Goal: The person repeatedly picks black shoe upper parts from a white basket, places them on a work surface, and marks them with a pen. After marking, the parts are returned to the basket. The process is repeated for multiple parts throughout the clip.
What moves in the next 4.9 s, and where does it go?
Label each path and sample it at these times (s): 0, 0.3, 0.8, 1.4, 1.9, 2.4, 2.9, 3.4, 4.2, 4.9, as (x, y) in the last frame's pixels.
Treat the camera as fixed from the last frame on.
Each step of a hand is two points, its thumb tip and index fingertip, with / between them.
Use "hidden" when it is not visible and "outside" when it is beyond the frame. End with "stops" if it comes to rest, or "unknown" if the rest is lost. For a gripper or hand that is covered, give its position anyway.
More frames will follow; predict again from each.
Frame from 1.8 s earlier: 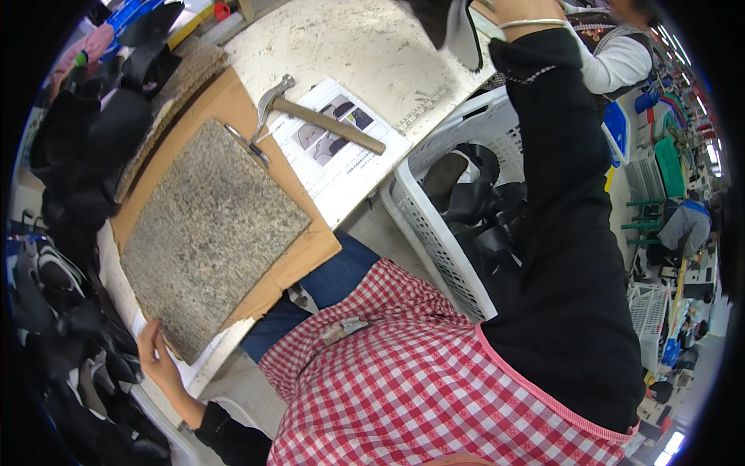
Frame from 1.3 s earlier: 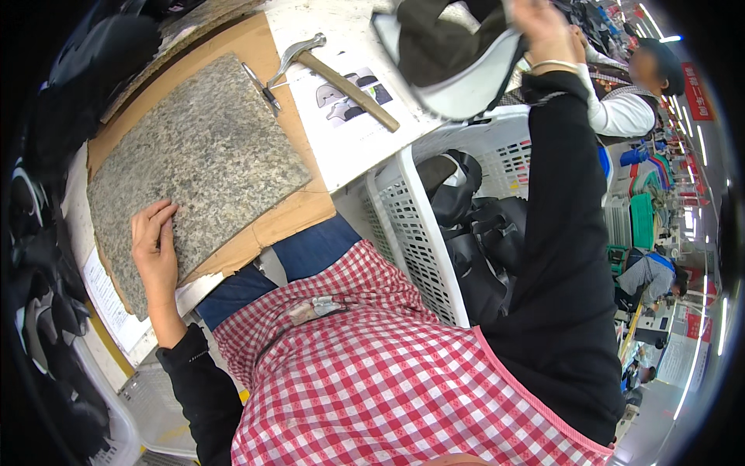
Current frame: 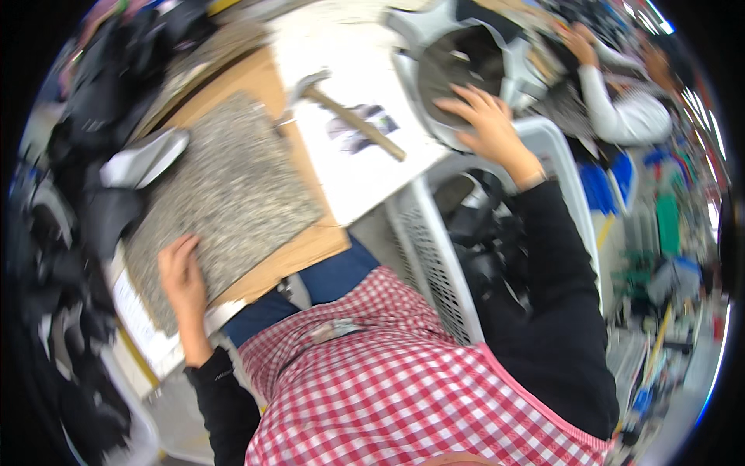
black shoe upper with olive and white lining: (460, 70) (495, 32) stops
black shoe upper with white lining: (130, 186) (130, 186) (114, 150) (104, 134) stops
black shoe upper with olive and white lining: (61, 340) (61, 340) (61, 340) (59, 340) (71, 324) (162, 172) (198, 159) (196, 171) (197, 190) (201, 172)
clear pen with black cap: (275, 127) (275, 127) hidden hidden hidden (289, 134) (342, 139) (283, 171) (258, 222) (284, 209)
left hand: (191, 253)/(194, 241) (156, 272)/(137, 256) (61, 205)/(58, 196) (50, 321)/(42, 334) (53, 340)/(46, 332) (173, 247)/(160, 239) (201, 239)/(178, 210) (221, 185)/(216, 198) (244, 206)/(228, 200) (257, 175)/(249, 156)
right hand: (465, 128)/(444, 104) (502, 75)/(496, 55) (341, 161)/(315, 138) (383, 156)/(369, 133) (370, 155)/(356, 141) (302, 129)/(306, 122) (353, 147)/(358, 139) (276, 145)/(265, 165) (252, 213)/(270, 214) (289, 183)/(288, 185)

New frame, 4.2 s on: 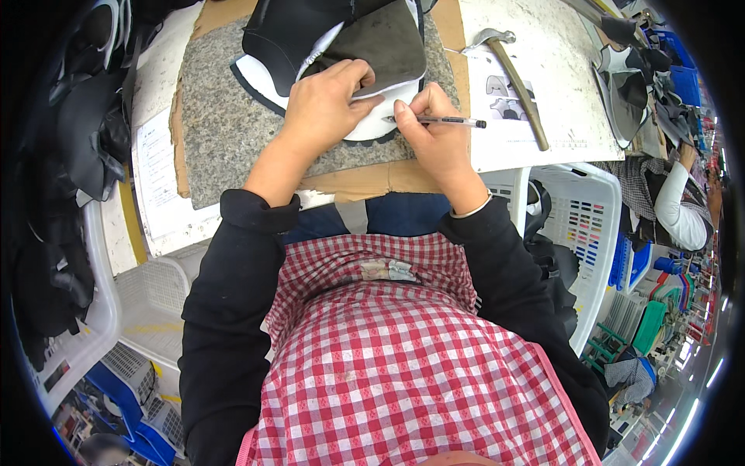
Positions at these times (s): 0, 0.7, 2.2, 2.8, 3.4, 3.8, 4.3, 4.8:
black shoe upper with olive and white lining: (338, 52) (348, 40) outside stops
black shoe upper with olive and white lining: hidden hidden (278, 62) (283, 80) (284, 68) (270, 24) (496, 0) (514, 5)
clear pen with black cap: (440, 120) (479, 127) (455, 122) (400, 102) (440, 99) (419, 114) (434, 122) (397, 108)
left hand: (378, 97)/(364, 82) (399, 78)/(402, 56) (334, 123)/(320, 79) (331, 91)/(311, 80) (319, 91)/(288, 53) outside/(172, 8) unknown
right hand: (394, 108)/(413, 120) (449, 104)/(445, 105) (395, 104)/(405, 107) (350, 101)/(370, 104) (382, 87)/(395, 100) (366, 106)/(381, 116) (378, 110)/(371, 117) (362, 122)/(366, 133)

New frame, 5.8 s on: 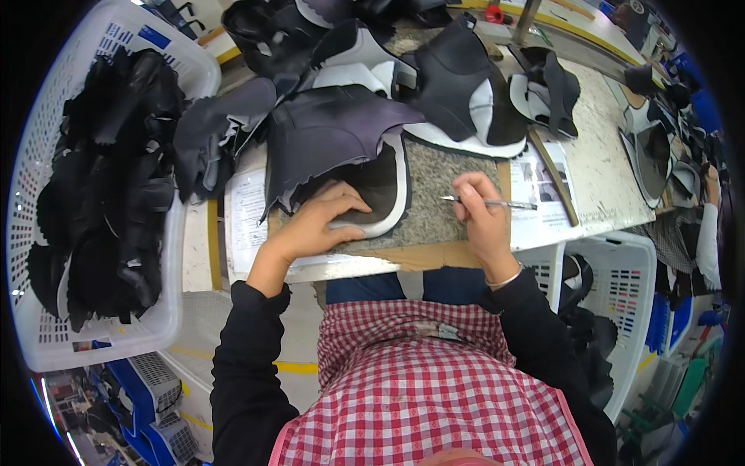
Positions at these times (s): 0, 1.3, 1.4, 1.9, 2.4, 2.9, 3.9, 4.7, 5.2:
black shoe upper with olive and white lining: (338, 157) (342, 168) (338, 169) (328, 209) (393, 284) (504, 99) (511, 102) stops
black shoe upper with olive and white lining: (355, 68) (371, 77) (359, 70) (349, 99) (371, 151) (370, 174) (412, 127) (354, 117) (493, 26)
black shoe upper with olive and white lining: (207, 146) (212, 165) stops
clear pen with black cap: (491, 203) (470, 188) (466, 201) (481, 266) (493, 347) (485, 274) (466, 185) (505, 207) (496, 212)
left hand: (357, 228)/(364, 208) (369, 222)/(371, 206) (362, 235)/(369, 222) (373, 280)/(385, 263) (351, 194)/(355, 173) (360, 248)/(359, 223) (431, 153)/(414, 136) (281, 101)/(293, 91) (485, 41)/(477, 11)
right hand: (460, 185)/(456, 192) (431, 178)/(426, 189) (413, 192)/(401, 206) (300, 163)/(303, 196) (428, 340)/(411, 328) (565, 23)/(550, 21) (425, 180)/(439, 184) (470, 192)/(477, 200) (459, 208)/(467, 211)

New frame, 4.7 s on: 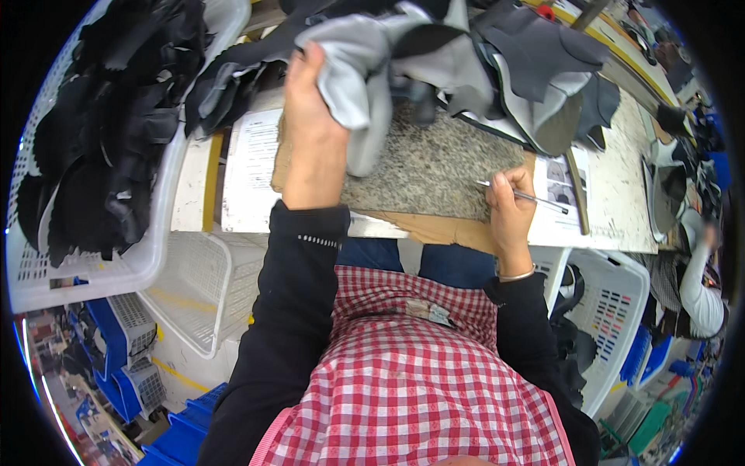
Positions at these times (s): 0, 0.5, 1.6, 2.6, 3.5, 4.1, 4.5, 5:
black shoe upper with olive and white lining: (384, 76) (543, 24) hidden hidden (558, 4) stops
black shoe upper with white lining and black tabs: (265, 56) (265, 56) (398, 94) (373, 114) (392, 79) stops
clear pen with black cap: (526, 197) (517, 200) (526, 185) (471, 150) (651, 261) (650, 245) (662, 236) (657, 229)
left hand: (319, 36)/(333, 29) (542, 32)/(540, 2) (401, 161)/(427, 134) (408, 152)/(427, 135) (490, 201)/(516, 192) (641, 218)/(649, 212) (643, 205)/(646, 201) (644, 207)/(647, 202)
right hand: (495, 173)/(499, 183) (480, 187)/(487, 192) (503, 163)/(502, 164) (428, 146)/(442, 153) (657, 246)/(658, 242) (652, 232)/(653, 229) (653, 214)/(650, 218) (648, 214)/(647, 224)

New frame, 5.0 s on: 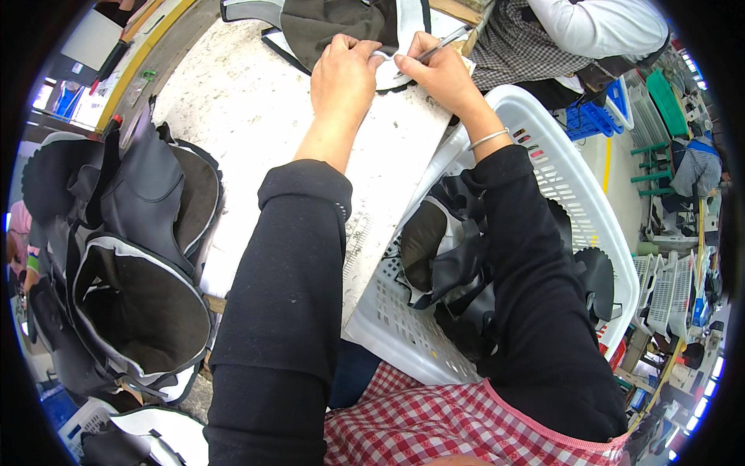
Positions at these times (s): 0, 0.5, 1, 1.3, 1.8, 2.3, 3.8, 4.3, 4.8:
black shoe upper with olive and white lining: (343, 26) (342, 23) (340, 21) (344, 10) outside stops
black shoe upper with white lining and black tabs: (157, 437) (157, 437) (157, 437) (157, 437) (157, 437) (157, 437) (202, 434) (176, 434) (108, 390)
black shoe upper with olive and white lining: (180, 465) (180, 465) (180, 465) (180, 465) (180, 465) (180, 465) (177, 431) outside outside
clear pen with black cap: (433, 48) (434, 50) (457, 45) (461, 64) (437, 79) (417, 223) (224, 457) outside (90, 284)
left hand: (381, 60)/(378, 47) (378, 59)/(375, 44) (377, 57)/(373, 42) (364, 71)/(356, 64) (389, 96)/(358, 52) (420, 431)/(424, 403) (143, 436)/(141, 430) outside outside
right hand: (393, 60)/(413, 65) (398, 60)/(413, 63) (415, 42)/(423, 51) (438, 42)/(442, 47) (444, 59)/(452, 58) (388, 206)/(402, 187) (207, 445)/(193, 437) (163, 465)/(151, 463) (65, 296)/(65, 262)

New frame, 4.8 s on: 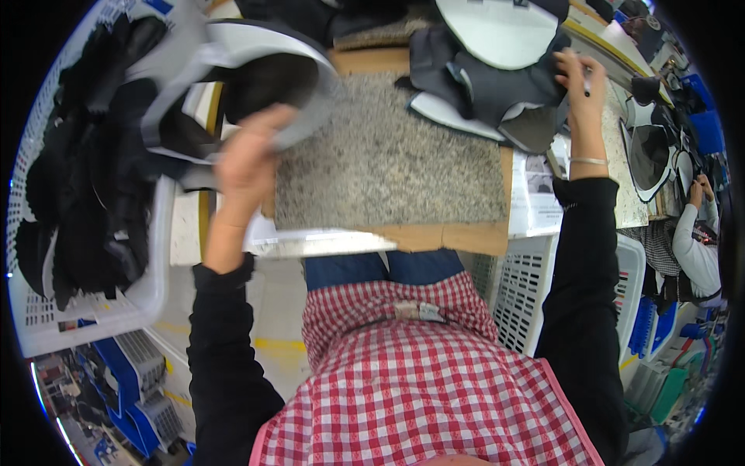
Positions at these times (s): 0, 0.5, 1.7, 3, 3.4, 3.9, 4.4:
black shoe upper with olive and white lining: (244, 99) (327, 167) (351, 153) hidden hidden hidden hidden
black shoe upper with olive and white lining: hidden hidden hidden (165, 102) (300, 158) stops
clear pen with black cap: (585, 79) (440, 189) (441, 183) (454, 180) (444, 174) (419, 164) (414, 166)
left hand: (267, 141)/(278, 127) (373, 174)/(361, 161) (322, 158)/(305, 121) (186, 119)/(178, 116) (356, 206)/(346, 170) (354, 181)/(354, 155) (358, 181)/(355, 154)
right hand: (574, 51)/(581, 54) (391, 179)/(402, 183) (397, 174)/(411, 177) (423, 169)/(424, 173) (409, 168)/(412, 166) (374, 172)/(392, 170) (376, 173)/(391, 174)

